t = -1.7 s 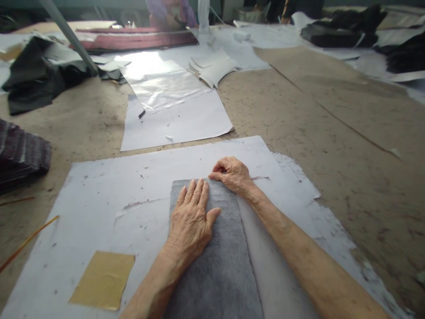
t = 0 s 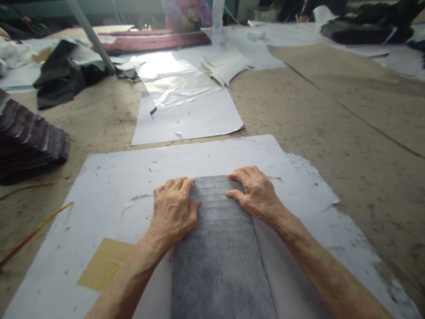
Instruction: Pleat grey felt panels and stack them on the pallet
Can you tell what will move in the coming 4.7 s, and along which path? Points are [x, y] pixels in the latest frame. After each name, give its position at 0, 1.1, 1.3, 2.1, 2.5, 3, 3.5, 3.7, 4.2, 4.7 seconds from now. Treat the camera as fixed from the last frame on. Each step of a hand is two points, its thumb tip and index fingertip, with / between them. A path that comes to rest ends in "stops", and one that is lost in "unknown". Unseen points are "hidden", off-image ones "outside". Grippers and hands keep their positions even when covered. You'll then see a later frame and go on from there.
grey felt panel: [218, 246] [215, 244] [215, 244] [216, 245] [214, 248] [213, 262] stops
left hand: [195, 198]/[194, 184] [182, 188]/[177, 198] [182, 189]/[178, 199] [183, 190]/[182, 196] [193, 219]/[183, 186] [190, 223]/[186, 195] [210, 279]/[199, 230] [210, 297]/[203, 245] [188, 231]/[187, 213] [184, 229]/[174, 239]
right hand: [229, 193]/[228, 181] [234, 187]/[243, 190] [234, 188]/[242, 191] [234, 189]/[240, 191] [227, 211]/[236, 182] [239, 222]/[242, 199] [223, 271]/[232, 228] [230, 285]/[235, 244] [240, 232]/[238, 212] [244, 232]/[260, 250]

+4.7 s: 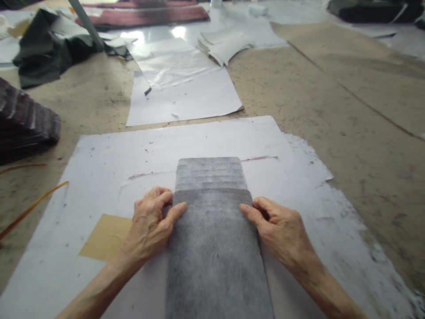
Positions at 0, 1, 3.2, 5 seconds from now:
grey felt panel: [214, 230] [214, 230] [214, 233] [215, 218]
right hand: [242, 204]/[257, 220] [241, 205]/[253, 219] [247, 220]/[262, 233] [259, 221]/[249, 212]

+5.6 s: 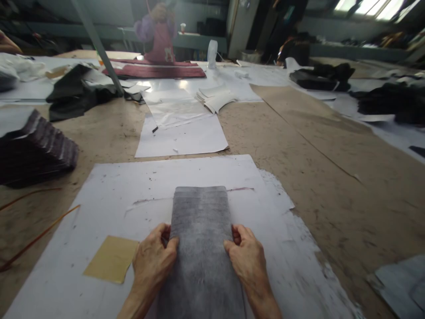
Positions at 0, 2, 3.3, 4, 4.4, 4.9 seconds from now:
grey felt panel: [201, 250] [197, 217] [198, 216] [198, 217] stops
left hand: [173, 235]/[174, 236] [178, 266]/[190, 254] [174, 207]/[166, 219] [173, 209]/[163, 219] [173, 209]/[164, 219] [174, 210]/[168, 213]
right hand: [232, 241]/[227, 231] [223, 249]/[216, 242] [220, 208]/[227, 219] [221, 211]/[228, 220] [221, 212]/[229, 220] [223, 211]/[226, 208]

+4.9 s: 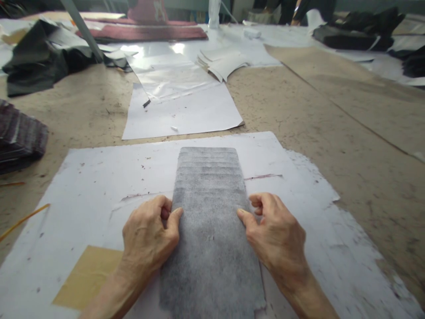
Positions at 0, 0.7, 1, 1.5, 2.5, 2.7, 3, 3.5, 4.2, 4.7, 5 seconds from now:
grey felt panel: [210, 220] [211, 226] [211, 225] [211, 224] [212, 225] [210, 225] [212, 225] [212, 225] [212, 227] stops
left hand: [176, 208]/[168, 212] [178, 205]/[176, 199] [178, 208]/[168, 214] [177, 209]/[166, 223] [177, 211]/[164, 224] [176, 212]/[163, 225] [176, 212]/[167, 224] [177, 212]/[168, 226] [177, 211]/[178, 206] [180, 212]/[171, 210] [177, 221]/[162, 233]
right hand: [245, 208]/[249, 204] [244, 209]/[246, 210] [244, 208]/[241, 203] [246, 217]/[254, 233] [245, 221]/[254, 235] [247, 223]/[255, 236] [246, 221]/[255, 236] [247, 221]/[256, 237] [250, 221]/[244, 212] [248, 219]/[238, 220] [248, 220]/[243, 220]

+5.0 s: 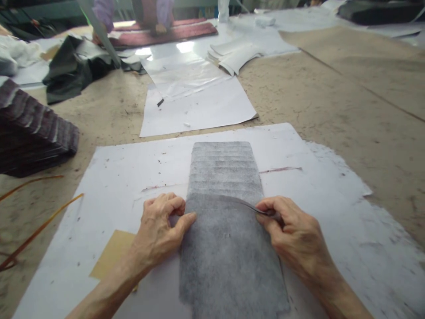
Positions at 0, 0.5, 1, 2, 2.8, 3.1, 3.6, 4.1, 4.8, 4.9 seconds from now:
left hand: [193, 211]/[180, 221] [191, 209]/[180, 224] [190, 212]/[178, 225] [190, 215]/[190, 200] [192, 217]/[183, 222] [192, 216]/[184, 222] [191, 212]/[180, 224] stops
right hand: [265, 212]/[260, 212] [264, 213]/[272, 230] [262, 217]/[272, 232] [258, 221]/[257, 211] [255, 219]/[252, 207] [257, 222]/[263, 217] [263, 223]/[271, 239] [263, 225]/[272, 239] [263, 227]/[274, 241] [263, 227]/[272, 233]

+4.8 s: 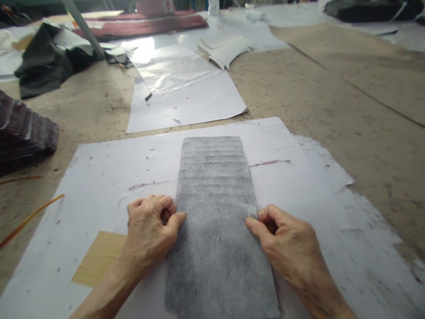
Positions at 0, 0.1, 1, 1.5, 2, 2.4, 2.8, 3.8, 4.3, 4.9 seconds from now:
left hand: [181, 212]/[169, 223] [181, 213]/[170, 222] [183, 221]/[170, 231] [178, 221]/[170, 236] [178, 221]/[170, 235] [179, 223]/[168, 212] [223, 221]/[211, 182] [225, 220]/[211, 183] [205, 203]/[204, 180] [191, 197]/[174, 202]
right hand: [252, 219]/[262, 232] [252, 220]/[261, 225] [255, 220]/[258, 227] [258, 220]/[261, 233] [260, 221]/[264, 236] [265, 221]/[268, 212] [223, 221]/[230, 190] [228, 219]/[228, 191] [234, 192]/[239, 175] [248, 207]/[255, 214]

